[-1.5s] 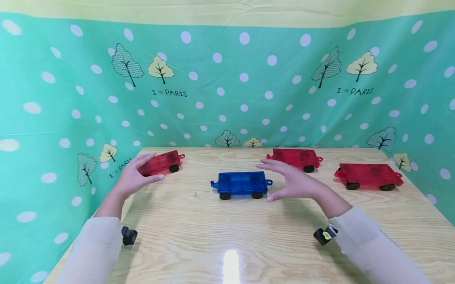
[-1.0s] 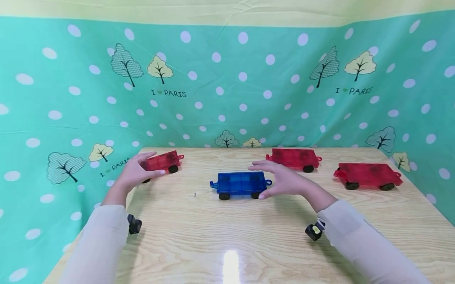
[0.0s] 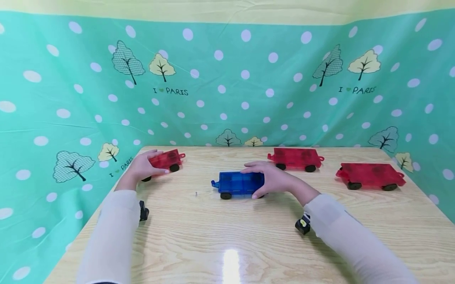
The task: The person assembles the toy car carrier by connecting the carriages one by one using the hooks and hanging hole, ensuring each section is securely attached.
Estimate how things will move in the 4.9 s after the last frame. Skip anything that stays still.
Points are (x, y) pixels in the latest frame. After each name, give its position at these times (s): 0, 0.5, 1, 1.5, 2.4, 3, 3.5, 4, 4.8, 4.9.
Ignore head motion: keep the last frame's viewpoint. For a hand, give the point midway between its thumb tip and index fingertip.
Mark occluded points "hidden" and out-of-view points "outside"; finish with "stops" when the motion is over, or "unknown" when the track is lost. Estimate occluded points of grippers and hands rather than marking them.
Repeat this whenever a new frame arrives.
red toy carriage: (160, 163) (161, 162) (160, 164) (159, 165) (165, 169) (171, 173) (174, 176) (178, 178) stops
left hand: (161, 161) (166, 162) (164, 163) (164, 165) (171, 169) (176, 174) (179, 177) (184, 178) stops
right hand: (244, 186) (241, 185) (242, 185) (243, 184) (239, 180) (235, 179) (233, 180) unknown

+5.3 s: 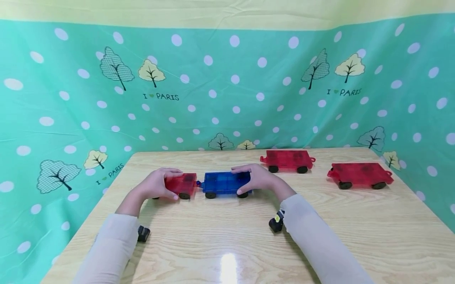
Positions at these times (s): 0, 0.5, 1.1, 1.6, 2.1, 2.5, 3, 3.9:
right hand: (231, 183) (240, 176) (250, 175) (261, 169) (275, 165) (285, 164) (292, 162) (284, 158)

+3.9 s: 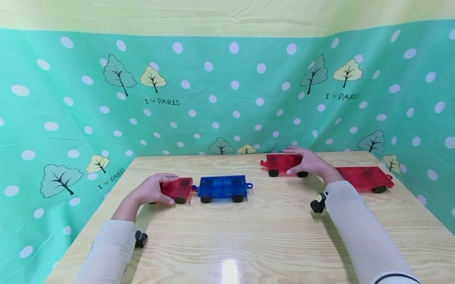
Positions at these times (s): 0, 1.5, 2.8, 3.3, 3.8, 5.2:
red toy carriage: (288, 164) (289, 167) (291, 178) (290, 183) (290, 187) (286, 187)
left hand: (173, 191) (174, 191) (174, 192) (172, 192) (170, 191) (189, 186)
right hand: (284, 161) (285, 167) (288, 179) (287, 185) (286, 189) (282, 189)

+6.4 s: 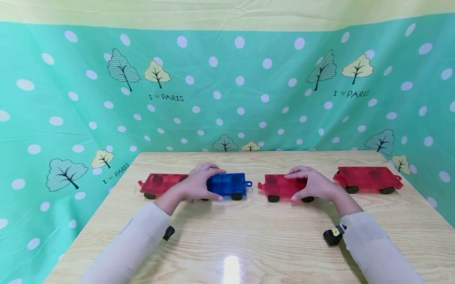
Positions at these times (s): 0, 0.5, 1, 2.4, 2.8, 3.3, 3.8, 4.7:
blue toy carriage: (222, 185) (222, 185) (223, 185) (219, 182) (219, 183) (216, 186) (214, 187) (210, 188)
red toy carriage: (290, 186) (290, 187) (288, 187) (281, 186) (277, 186) (274, 187) (272, 188) (268, 187)
right hand: (286, 189) (286, 189) (284, 189) (277, 188) (273, 188) (271, 189) (278, 188) (301, 180)

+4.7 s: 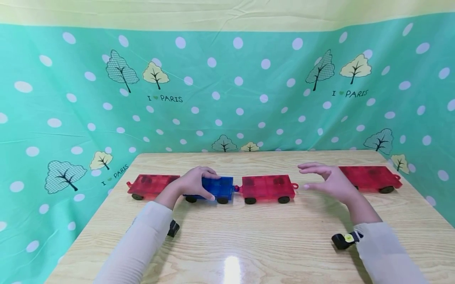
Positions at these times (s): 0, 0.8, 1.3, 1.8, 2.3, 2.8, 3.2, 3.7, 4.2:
red toy carriage: (367, 178) (367, 178) (367, 178) (367, 178) (367, 178) (366, 178) (367, 179) (360, 178) (357, 181)
right hand: (300, 180) (327, 174) (344, 174) (359, 171) (360, 170) (357, 175) (355, 175) (353, 178) (349, 181)

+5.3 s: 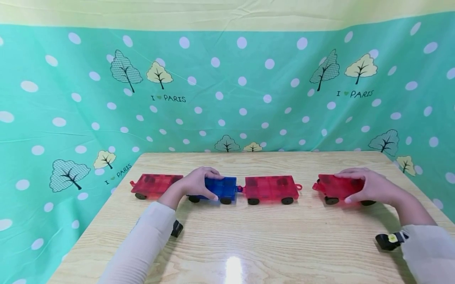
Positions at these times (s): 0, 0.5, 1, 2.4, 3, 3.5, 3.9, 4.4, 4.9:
red toy carriage: (348, 188) (340, 193) (336, 193) stops
left hand: (218, 189) (218, 189) (218, 190) (248, 189) (266, 190) (275, 190) (279, 191) stops
right hand: (340, 190) (332, 194) (326, 194) stops

